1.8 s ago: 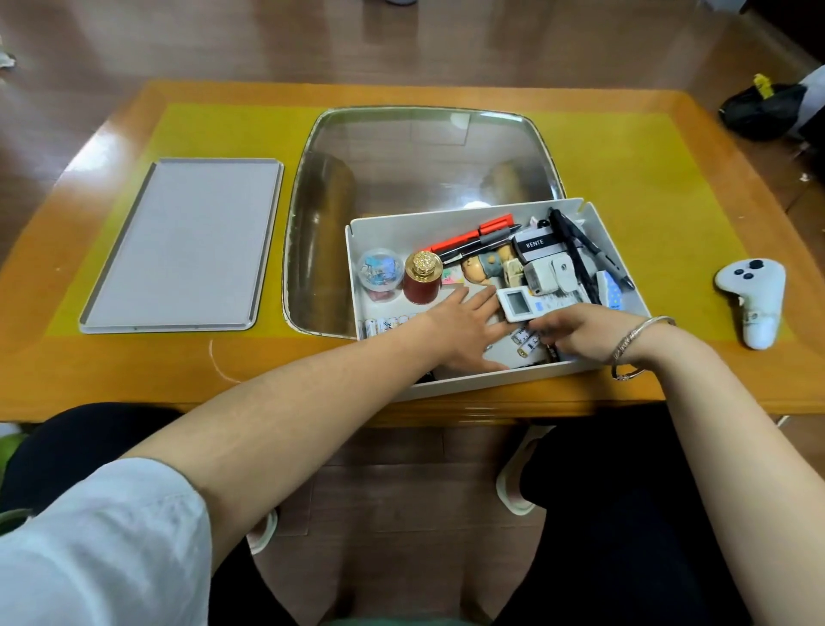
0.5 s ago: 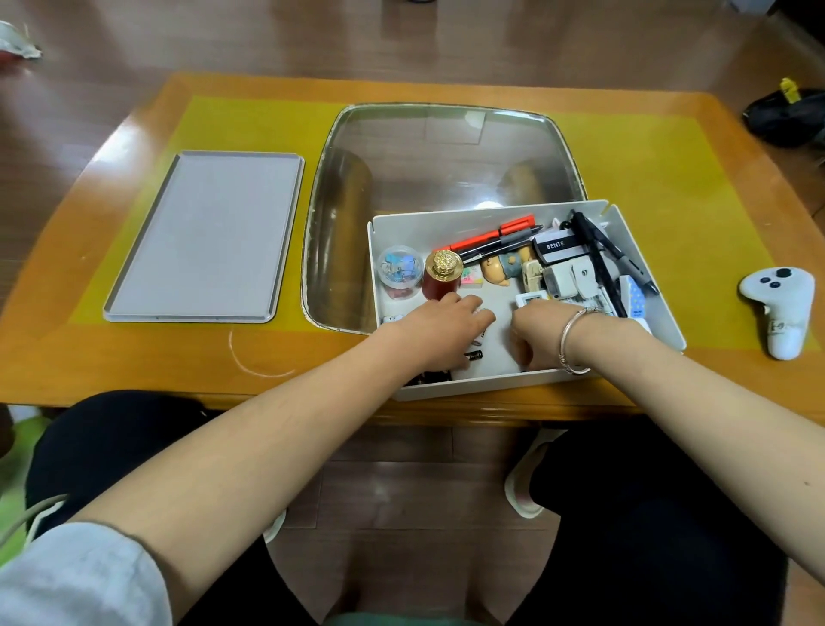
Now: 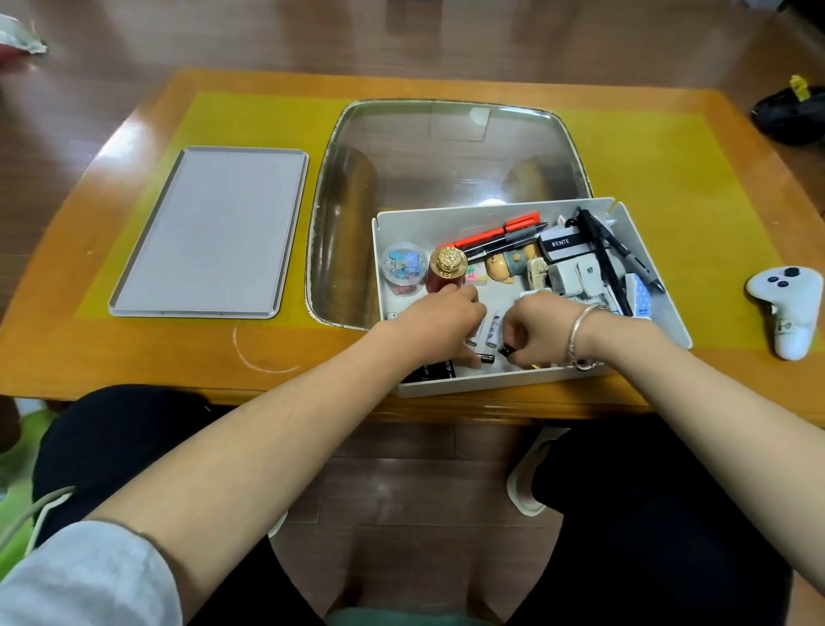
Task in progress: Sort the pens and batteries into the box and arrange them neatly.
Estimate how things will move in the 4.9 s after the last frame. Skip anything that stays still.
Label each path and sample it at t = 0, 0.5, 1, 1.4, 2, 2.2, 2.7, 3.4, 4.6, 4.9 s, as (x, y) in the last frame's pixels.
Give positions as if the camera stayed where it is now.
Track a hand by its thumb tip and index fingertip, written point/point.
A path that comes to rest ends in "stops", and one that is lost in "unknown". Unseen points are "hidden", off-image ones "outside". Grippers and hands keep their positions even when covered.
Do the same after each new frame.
black and gold battery: (507, 350) (470, 366) (464, 362) (461, 359) stops
white battery: (522, 344) (522, 344) (522, 344) (522, 344) (522, 344) (522, 344) (522, 344) (499, 343) (468, 358) (468, 359)
white battery: (534, 347) (534, 347) (534, 347) (534, 347) (534, 347) (534, 347) (534, 347) (514, 341) hidden hidden
left hand: (482, 356)/(473, 326) (412, 296)/(420, 286) (408, 293)/(421, 288) (405, 294)/(421, 286) (399, 294)/(420, 290) stops
right hand: (510, 354)/(513, 349) (470, 362)/(453, 375) (493, 359)/(493, 355) (460, 363)/(468, 324) (472, 360)/(455, 309) (498, 331)/(473, 306) (574, 347)/(553, 353) (510, 359)/(502, 339) (467, 374)/(470, 350) (491, 366)/(481, 373)

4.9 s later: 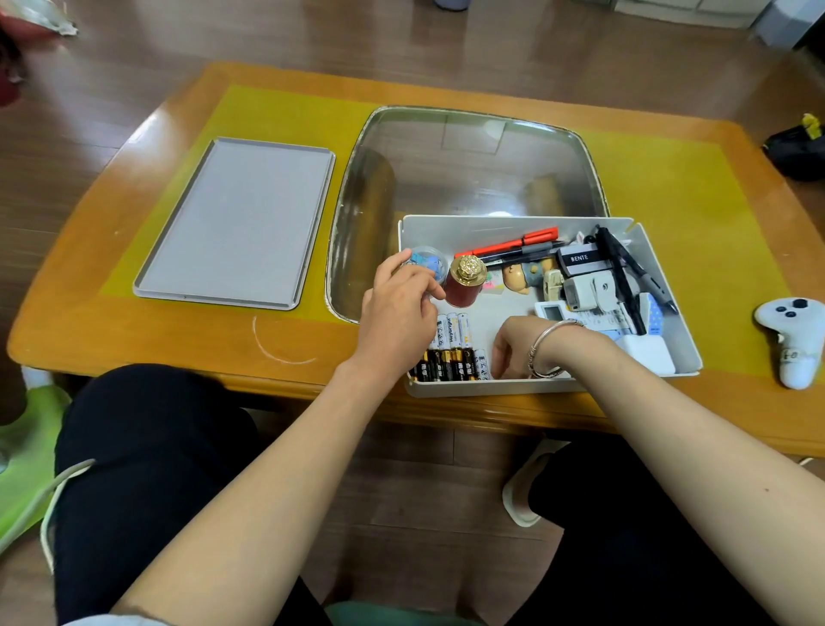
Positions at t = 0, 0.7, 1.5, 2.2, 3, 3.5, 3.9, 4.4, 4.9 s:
white battery: hidden (501, 355) (483, 341) (476, 331) stops
white battery: hidden hidden hidden hidden (537, 342) (531, 356) (486, 329) stops
left hand: (422, 295)/(439, 296) (423, 296)/(440, 297) (421, 293)/(439, 296) (403, 274)/(398, 246) stops
right hand: (504, 372)/(494, 378) (528, 362)/(526, 364) (481, 332)/(484, 311) (494, 332)/(473, 312) (567, 362)/(562, 359) (523, 356)/(532, 356) (481, 328)/(492, 316) (516, 373)/(509, 371) (531, 332)/(521, 334)

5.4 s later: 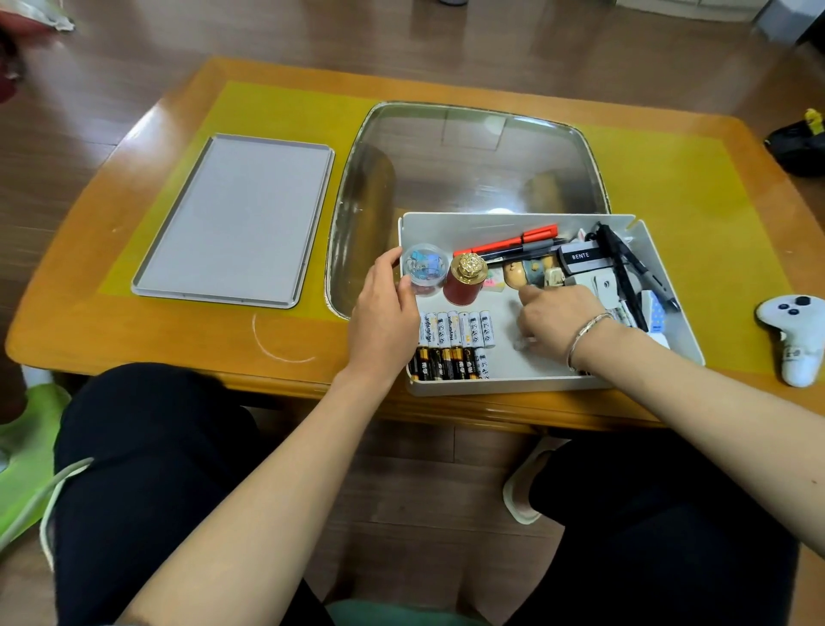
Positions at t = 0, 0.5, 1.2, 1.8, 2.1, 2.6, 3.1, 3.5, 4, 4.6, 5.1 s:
white battery: (525, 343) (495, 361) stops
slim black and gold battery: hidden hidden hidden hidden hidden hidden hidden hidden (511, 346) (496, 332) (496, 329)
slim black and gold battery: hidden hidden hidden hidden hidden hidden hidden hidden hidden (506, 353) (505, 330)
right hand: (517, 330)/(528, 322) (502, 369)/(497, 323) (494, 362)/(489, 308) (528, 357)/(505, 311) (598, 349)/(560, 357) (576, 365)/(549, 378) (539, 371)/(525, 381) (531, 369)/(520, 379) (519, 346)/(532, 347) (509, 326)/(504, 330) (494, 338)/(487, 306)

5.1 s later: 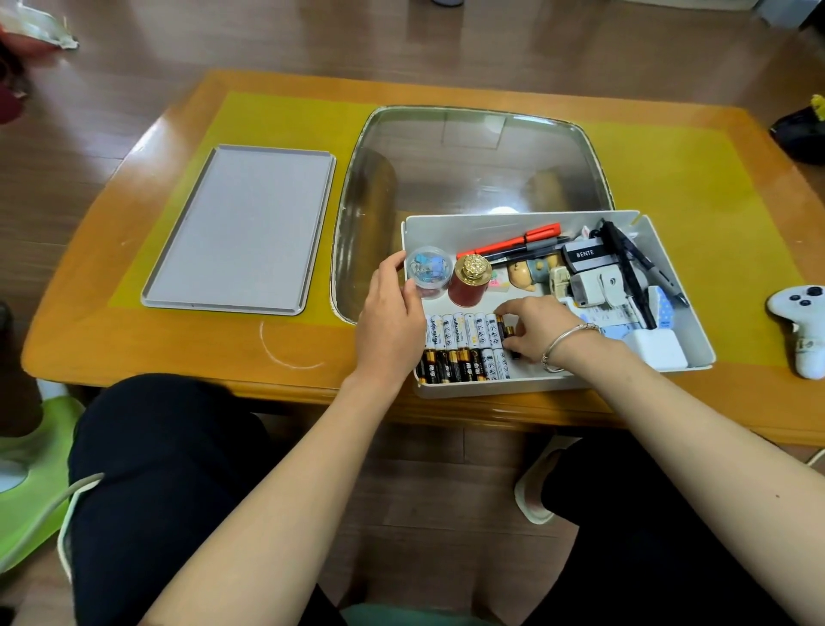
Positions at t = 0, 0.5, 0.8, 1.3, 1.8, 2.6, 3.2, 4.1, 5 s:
slim black and gold battery: (512, 330) (511, 331) (511, 331) (512, 338) (524, 362) (510, 363) stops
bunch of red and black pens: (516, 243) (516, 243) (516, 243) (516, 243) (516, 243) (516, 243) (516, 243) (516, 243) (492, 251)
left hand: (410, 277)/(402, 251) (409, 278)/(401, 251) (409, 279)/(402, 251) (408, 278)/(401, 250) (408, 277)/(401, 250) (408, 276)/(401, 250) (406, 276)/(403, 251) (424, 312)/(409, 257) (441, 288)/(419, 226)
right hand: (500, 338)/(493, 307) (502, 338)/(490, 304) (502, 343)/(493, 304) (508, 341)/(506, 318) (526, 365)/(529, 360) (521, 368)/(498, 318) (492, 338)/(478, 303) (433, 334)/(407, 310) (522, 253)/(519, 245)

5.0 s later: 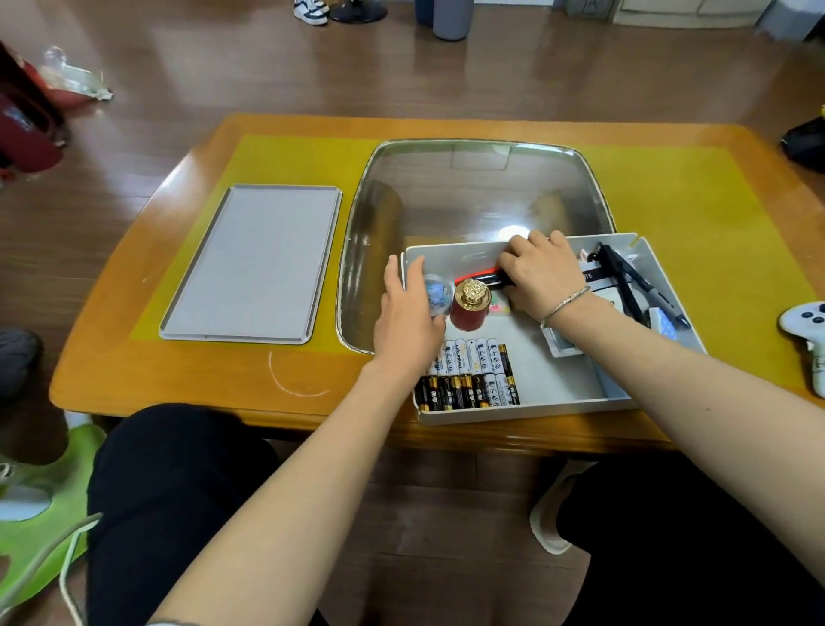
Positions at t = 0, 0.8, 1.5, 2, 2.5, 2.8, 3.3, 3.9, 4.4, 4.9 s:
bunch of red and black pens: (490, 278) (493, 257) (534, 202) (676, 333) (679, 324) (682, 316) stops
red jar with gold lid: (470, 305) (470, 305) (470, 305) (470, 305) (470, 305) (475, 301) (471, 285) (468, 288) (469, 286) (472, 293)
left hand: (441, 315)/(418, 256) (438, 316)/(414, 257) (437, 316)/(413, 261) (439, 315)/(410, 255) (436, 311)/(410, 250) (485, 312)/(473, 271) (458, 288)/(464, 253) (448, 304)/(434, 261) (434, 307)/(424, 266) (424, 331)/(399, 250)
right hand: (521, 278)/(518, 271) (533, 272)/(518, 252) (527, 215)/(541, 210) (615, 303)/(653, 277) (587, 275)/(614, 234) (502, 282)/(498, 264) (502, 301)/(505, 291) (478, 306)/(483, 261) (464, 303)/(471, 261) (486, 300)/(496, 251)

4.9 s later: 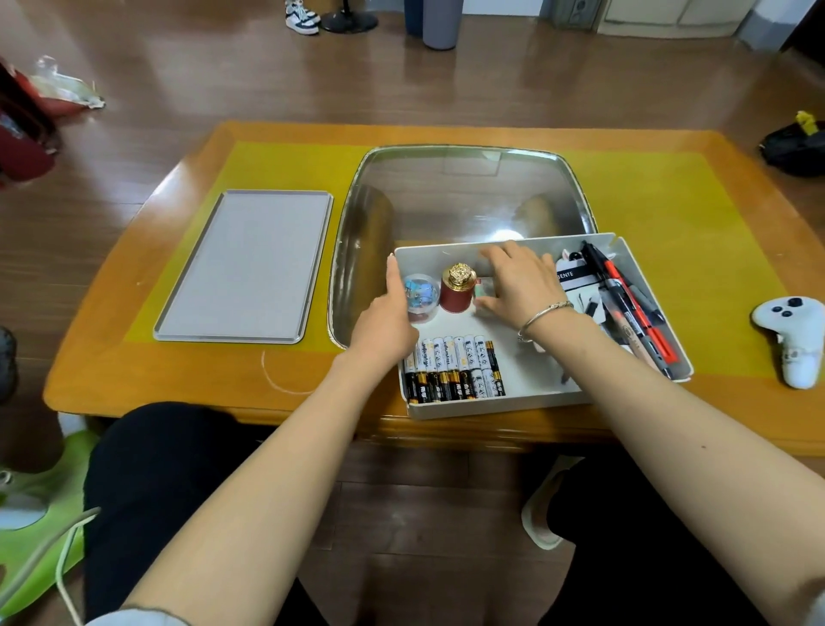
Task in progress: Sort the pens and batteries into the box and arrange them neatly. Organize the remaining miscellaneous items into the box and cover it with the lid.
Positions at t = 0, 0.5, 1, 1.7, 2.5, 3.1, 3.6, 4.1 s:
black gel pen: hidden hidden hidden (629, 328) (566, 257) (472, 325) (467, 325) (450, 337)
left hand: (413, 329)/(388, 251) (409, 330)/(389, 251) (405, 329)/(386, 257) (404, 333)/(387, 258) (407, 332)/(389, 258) (452, 334)/(450, 312) (436, 324)/(447, 305) (497, 371)/(440, 334)
right hand: (472, 298)/(481, 251) (594, 308)/(604, 288) (562, 330)/(604, 350) (646, 305)/(644, 307) (587, 285)/(589, 274) (509, 328)/(491, 323) (494, 324)/(492, 317) (488, 334)/(474, 330)

